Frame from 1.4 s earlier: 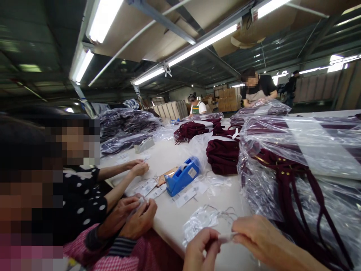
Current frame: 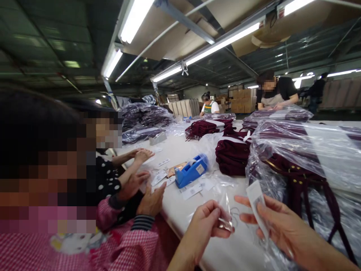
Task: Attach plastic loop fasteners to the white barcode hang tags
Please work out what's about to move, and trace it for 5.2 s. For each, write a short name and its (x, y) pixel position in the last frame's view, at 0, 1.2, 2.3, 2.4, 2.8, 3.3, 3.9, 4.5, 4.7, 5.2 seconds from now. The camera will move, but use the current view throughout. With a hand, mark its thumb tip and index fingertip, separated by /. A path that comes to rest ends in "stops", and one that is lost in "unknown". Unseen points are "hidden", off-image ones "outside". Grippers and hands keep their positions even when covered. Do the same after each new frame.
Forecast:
white barcode hang tag: (258, 207) (280, 252) outside (268, 269) (275, 269) outside outside outside outside outside
small clear plastic sleeve: (225, 214) outside outside outside outside outside outside outside outside outside
left hand: (224, 209)/(226, 217) outside outside outside outside outside outside outside outside outside
right hand: (252, 206)/(244, 201) (276, 254)/(268, 254) outside outside outside (285, 269)/outside outside outside (287, 258)/(273, 265) (291, 262)/outside

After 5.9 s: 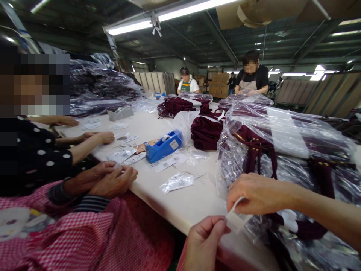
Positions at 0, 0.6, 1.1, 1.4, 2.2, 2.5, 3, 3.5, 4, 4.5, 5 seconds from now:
white barcode hang tag: (238, 218) (221, 210) (216, 218) (218, 223) (199, 219) (181, 185) hidden hidden hidden hidden hidden
small clear plastic sleeve: (229, 237) (218, 234) (213, 230) (217, 230) (197, 229) (182, 188) hidden hidden hidden hidden hidden
white barcode hang tag with string: (164, 165) (164, 165) (164, 165) (164, 165) (164, 165) (164, 165) (164, 165) (157, 170) (163, 151) (194, 154) (201, 145)
left hand: (225, 222)/(228, 228) (214, 215)/(216, 220) (213, 216)/(214, 216) (215, 222)/(218, 226) (201, 209)/(207, 214) (175, 187)/(181, 180) (150, 204)/(156, 211) (182, 197)/(187, 196) (178, 196)/(183, 188) (192, 186)/(188, 167) (202, 173)/(207, 170)
right hand: (240, 208)/(232, 215) (228, 198)/(229, 199) (224, 209)/(221, 212) (226, 208)/(225, 216) (207, 212)/(200, 209) (189, 185)/(186, 182) unknown

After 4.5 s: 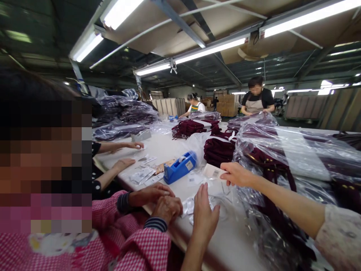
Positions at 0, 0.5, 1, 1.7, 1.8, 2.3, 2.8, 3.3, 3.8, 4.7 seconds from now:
white barcode hang tag with string: (215, 173) (221, 165) (229, 171) (237, 179) (233, 179) (240, 202) outside outside outside outside
left hand: (213, 207)/(208, 186) (222, 193)/(226, 190) (216, 183)/(211, 167) (217, 185)/(216, 188) (218, 186)/(216, 192) (233, 203)/(227, 202) (238, 213)/(240, 207) outside outside outside
right hand: (223, 178)/(224, 179) (227, 173)/(228, 172) (234, 178)/(231, 174) (252, 180)/(238, 173) (251, 174)/(240, 169) (242, 161)/(237, 157) (250, 225)/(248, 227) outside outside outside

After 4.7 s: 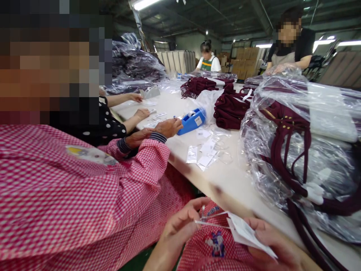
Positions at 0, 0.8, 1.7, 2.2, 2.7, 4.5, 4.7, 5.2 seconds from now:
white barcode hang tag with string: (248, 236) (227, 203) (224, 191) (230, 172) (220, 173) (225, 157) (223, 158) (220, 164)
left hand: (201, 222)/(202, 230) (234, 183)/(237, 188) (227, 189)/(230, 191) (222, 169)/(225, 175) (210, 175)/(214, 164) (227, 121)/(224, 117) (237, 122)/(234, 118) (229, 115)/(228, 118)
right hand: (258, 236)/(246, 235) (228, 205)/(224, 194) (244, 154)/(239, 153) (231, 170)/(227, 172) (232, 171)/(229, 177) (216, 142)/(210, 142) (224, 158)/(216, 156) unknown

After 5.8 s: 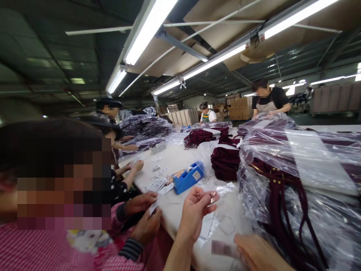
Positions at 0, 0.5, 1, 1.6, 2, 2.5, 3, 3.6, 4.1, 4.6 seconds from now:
white barcode hang tag with string: (224, 249) (244, 252) (253, 253) (254, 260) (255, 260) (261, 267) outside outside outside outside
small clear plastic sleeve: (213, 199) (217, 262) outside outside outside outside outside outside outside outside
left hand: (213, 193)/(206, 196) (213, 250)/(214, 257) outside outside outside outside outside outside outside outside
right hand: (244, 254)/(242, 260) (256, 253)/outside (266, 251)/(285, 270) (266, 256)/outside (269, 255)/outside (273, 263)/outside (269, 266)/outside (271, 269)/outside (272, 265)/outside outside/(254, 262)

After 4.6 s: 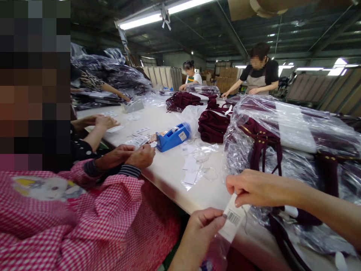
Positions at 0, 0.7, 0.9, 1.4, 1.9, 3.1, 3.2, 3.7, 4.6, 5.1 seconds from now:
white barcode hang tag with string: (234, 218) (231, 228) (224, 231) (203, 223) (168, 167) hidden hidden hidden hidden hidden
small clear plastic sleeve: (220, 245) (229, 239) (222, 241) (201, 228) (168, 169) hidden hidden hidden hidden hidden
white hang tag with string loop: hidden hidden hidden hidden hidden (186, 164) (186, 164) (186, 164) (190, 164) (199, 172)
left hand: (229, 219)/(232, 219) (230, 213)/(233, 224) (225, 209)/(227, 218) (205, 195)/(201, 185) (163, 171)/(157, 160) (186, 180)/(190, 178) (185, 180)/(189, 178) (186, 181)/(192, 181) (182, 178)/(188, 178) (187, 183)/(191, 182)
right hand: (238, 203)/(232, 196) (232, 211)/(229, 208) (228, 211)/(228, 213) (211, 203)/(210, 207) (169, 160)/(171, 159) (197, 155)/(199, 157) (198, 159)/(198, 160) (200, 175)/(203, 174) (193, 141)/(194, 144) (223, 170)/(224, 171)

